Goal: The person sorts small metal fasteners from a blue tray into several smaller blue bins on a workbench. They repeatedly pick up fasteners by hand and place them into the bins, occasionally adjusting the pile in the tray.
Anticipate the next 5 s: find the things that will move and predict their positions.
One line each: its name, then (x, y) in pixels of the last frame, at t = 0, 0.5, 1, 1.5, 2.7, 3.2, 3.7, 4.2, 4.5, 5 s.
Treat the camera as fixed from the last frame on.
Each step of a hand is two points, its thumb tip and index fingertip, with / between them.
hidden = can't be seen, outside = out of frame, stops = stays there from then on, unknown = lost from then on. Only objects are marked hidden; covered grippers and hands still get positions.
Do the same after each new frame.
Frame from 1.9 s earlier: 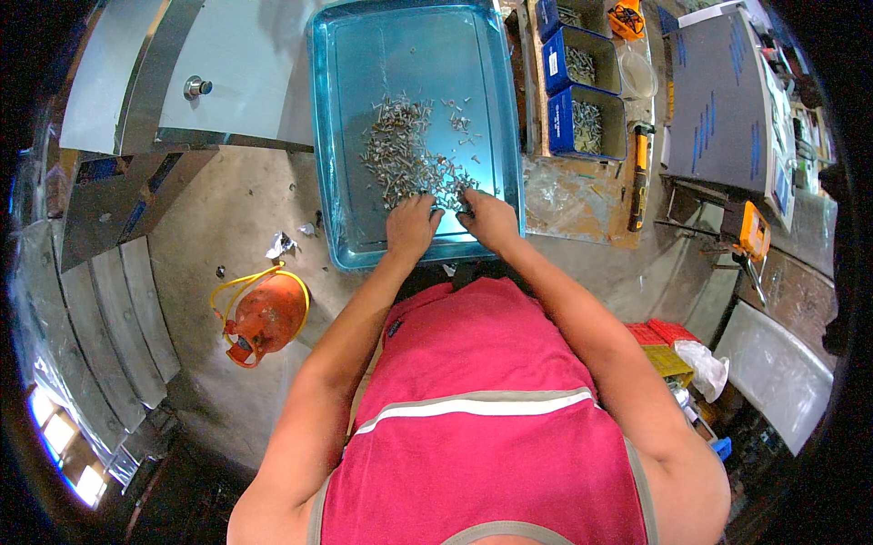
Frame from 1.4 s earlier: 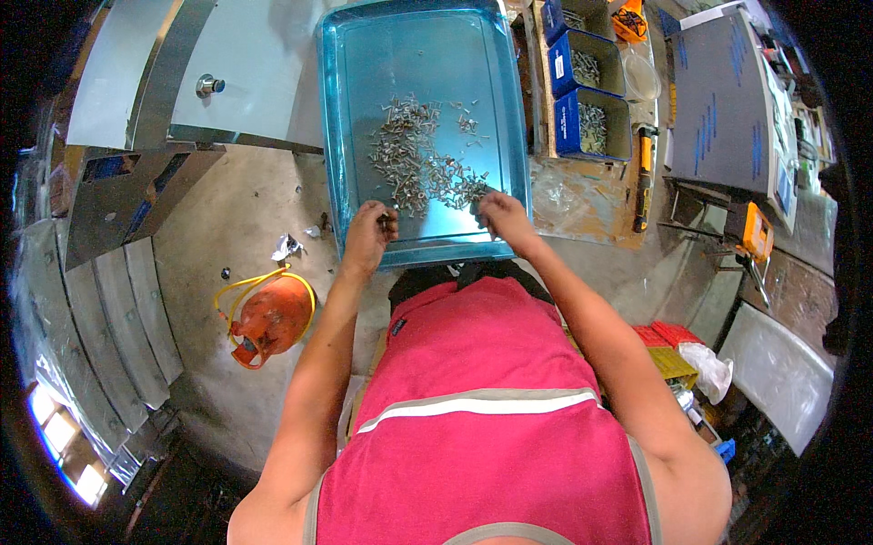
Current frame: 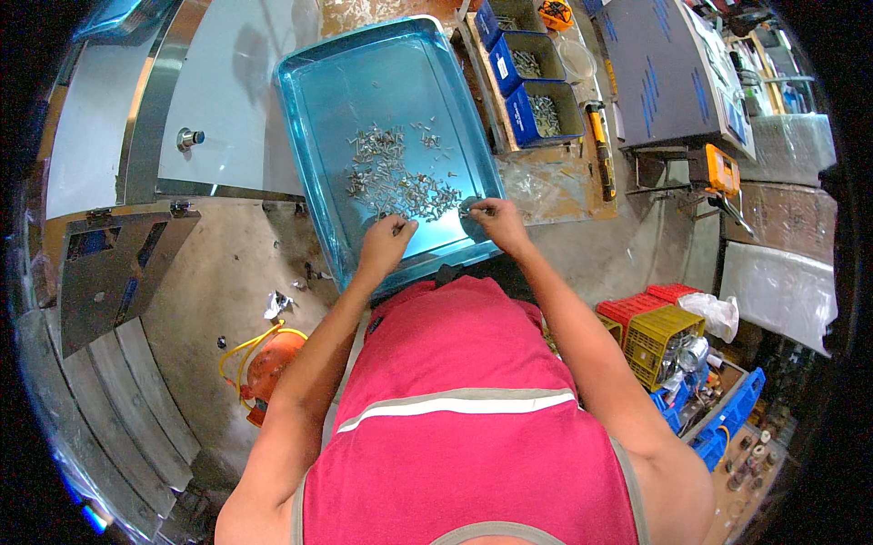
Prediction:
small bunch of silver screws: (484, 210) (492, 203) (517, 213) (577, 155) (574, 114) hidden hidden hidden hidden hidden
small bunch of metal rivets: (400, 226) (436, 174) (482, 112) (531, 51) hidden hidden hidden hidden hidden hidden
left hand: (414, 224)/(406, 230) (460, 229)/(458, 220) (442, 221)/(437, 220) (534, 49)/(518, 52) (452, 85)/(462, 93) (452, 213)/(452, 203) (422, 217)/(422, 217) (457, 228)/(443, 228) (444, 234)/(437, 233) (446, 199)/(448, 205)
right hand: (473, 211)/(475, 207) (492, 197)/(483, 200) (515, 196)/(497, 197) (597, 138)/(566, 126) (576, 103)/(559, 89) (505, 199)/(504, 191) (481, 211)/(482, 208) (477, 202)/(479, 201) (472, 200)/(475, 200) (479, 179)/(476, 188)

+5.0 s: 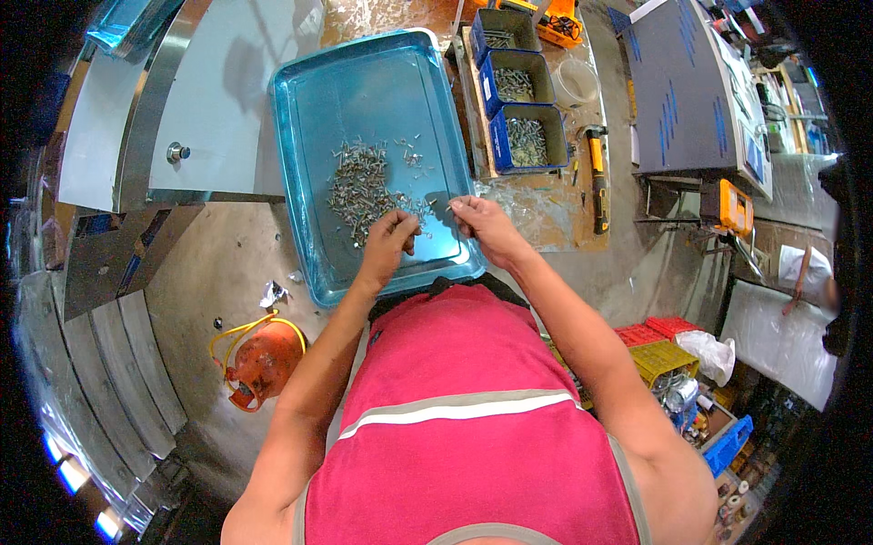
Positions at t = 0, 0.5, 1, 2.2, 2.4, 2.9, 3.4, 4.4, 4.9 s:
small silver screw: (450, 206) (461, 209) (474, 212) (545, 132) (541, 137) hidden hidden hidden hidden
small bunch of silver screws: hidden hidden hidden hidden hidden hidden hidden (420, 157) (475, 145)
left hand: (414, 222)/(417, 227) (458, 218)/(456, 203) (469, 220)/(465, 210) outside outside (538, 130)/(537, 124) (360, 98)/(351, 93) (405, 151)/(405, 145) (452, 13)/(440, 11)
right hand: (451, 204)/(449, 212) (464, 202)/(456, 211) (475, 210)/(469, 215) (550, 135)/(548, 134) (551, 140)/(548, 130) (582, 133)/(579, 124) (434, 170)/(432, 164) (420, 160)/(424, 158) (479, 138)/(473, 145)

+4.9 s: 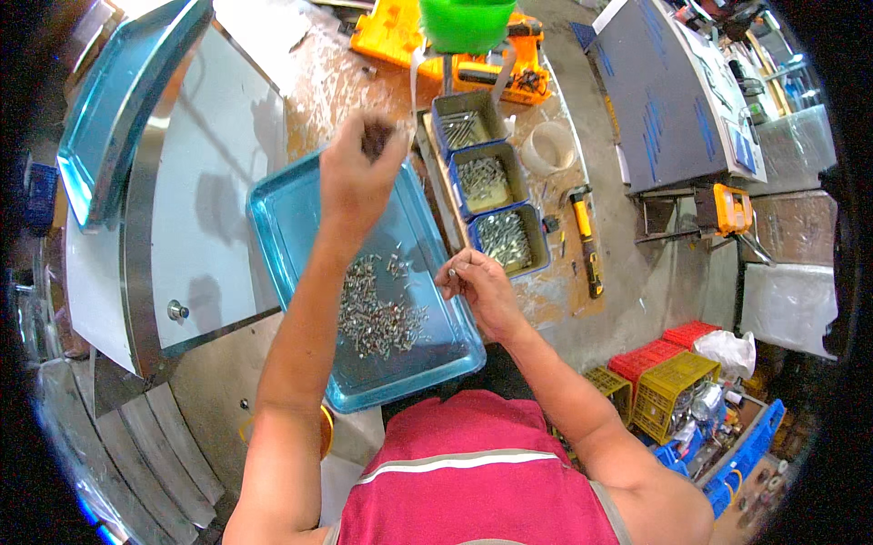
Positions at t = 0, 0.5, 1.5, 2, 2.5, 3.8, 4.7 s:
small bunch of silver screws: (452, 272) (502, 292) (441, 290) (420, 290) (431, 299) (508, 304) hidden
left hand: (400, 138)/(387, 135) (406, 61)/(387, 50) (398, 258)/(396, 250) (365, 255)/(371, 257) (391, 267)/(380, 263) (432, 186)/(445, 193) (488, 222)/(513, 222)
right hand: (454, 265)/(449, 272) (503, 289)/(500, 286) (413, 266)/(414, 257) (421, 282)/(420, 282) (445, 291)/(427, 282) (544, 297)/(511, 279) (566, 256)/(534, 234)

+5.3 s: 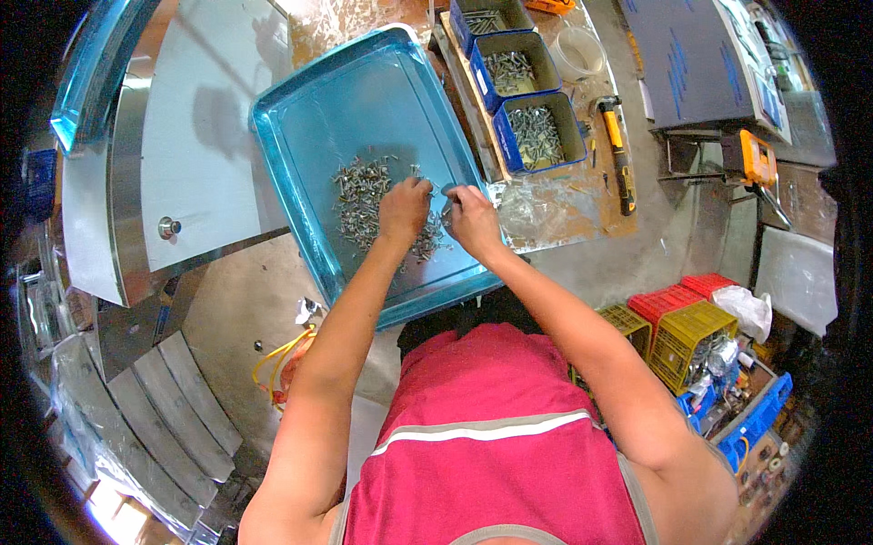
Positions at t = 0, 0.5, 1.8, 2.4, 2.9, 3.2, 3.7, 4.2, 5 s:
small metal fastener: hidden hidden hidden hidden hidden hidden (397, 162) (451, 71) hidden
left hand: (427, 196)/(421, 188) (416, 188)/(412, 183) (414, 181)/(408, 169) (494, 85)/(482, 70) (568, 115)/(559, 106) (439, 177)/(433, 168) (403, 166)/(395, 160) (459, 81)/(449, 65) (421, 184)/(411, 177)
right hand: (455, 203)/(451, 194) (433, 192)/(437, 184) (457, 223)/(449, 219) (548, 175)/(537, 148) (591, 167)/(589, 149) (512, 215)/(509, 205) (441, 191)/(442, 180) (432, 185)/(432, 182) (466, 214)/(455, 220)

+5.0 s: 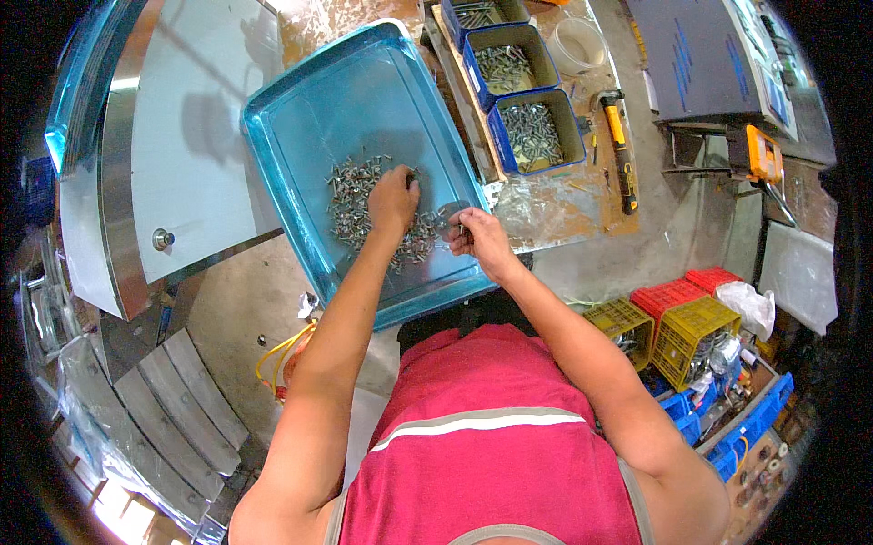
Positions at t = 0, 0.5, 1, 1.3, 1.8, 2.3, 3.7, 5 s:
left hand: (416, 183)/(406, 175) (404, 170)/(403, 166) (422, 113)/(415, 111) (434, 60)/(433, 52) (386, 156)/(386, 153) (490, 56)/(482, 44) (479, 56)/(462, 42) (421, 258)/(414, 252)
right hand: (462, 214)/(450, 221) (438, 207)/(441, 197) (424, 179)/(427, 175) (413, 174)/(424, 163) (416, 174)/(426, 169) (530, 165)/(525, 152) (456, 243)/(463, 230) (450, 250)/(454, 240)

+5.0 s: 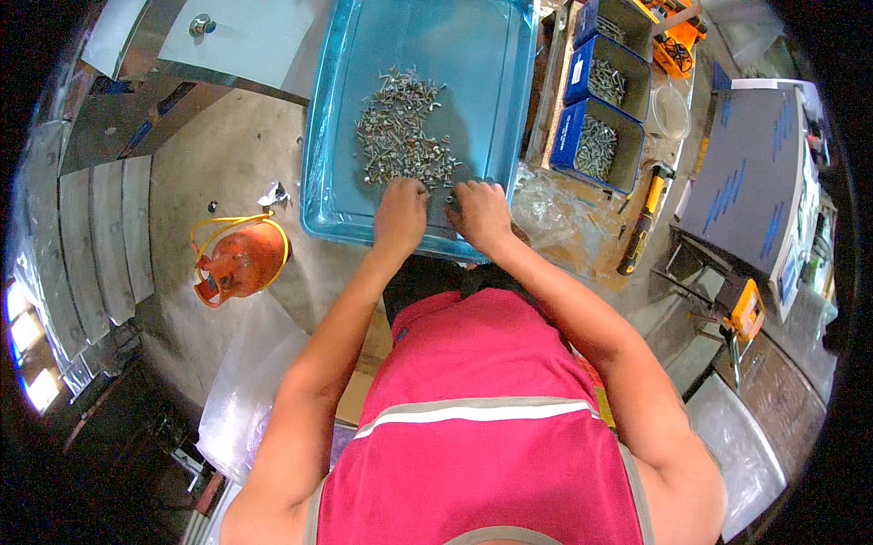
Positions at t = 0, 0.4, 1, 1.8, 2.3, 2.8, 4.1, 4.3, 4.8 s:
small bunch of metal fasteners: hidden hidden hidden hidden hidden (400, 202) (365, 212) (375, 200) (393, 193)
left hand: (420, 196)/(417, 187) (432, 195)/(425, 191) (443, 189)/(430, 187) (389, 185)/(383, 189) (439, 202)/(426, 194) (413, 200)/(405, 200) (358, 198)/(367, 202) (387, 195)/(379, 202) (402, 194)/(391, 189)
right hand: (452, 206)/(460, 199) (458, 200)/(465, 201) (575, 128)/(564, 131) (562, 105)/(563, 87) (472, 176)/(468, 165) (451, 186)/(445, 178) (467, 173)/(454, 166) (444, 186)/(438, 179) (430, 205)/(426, 196)

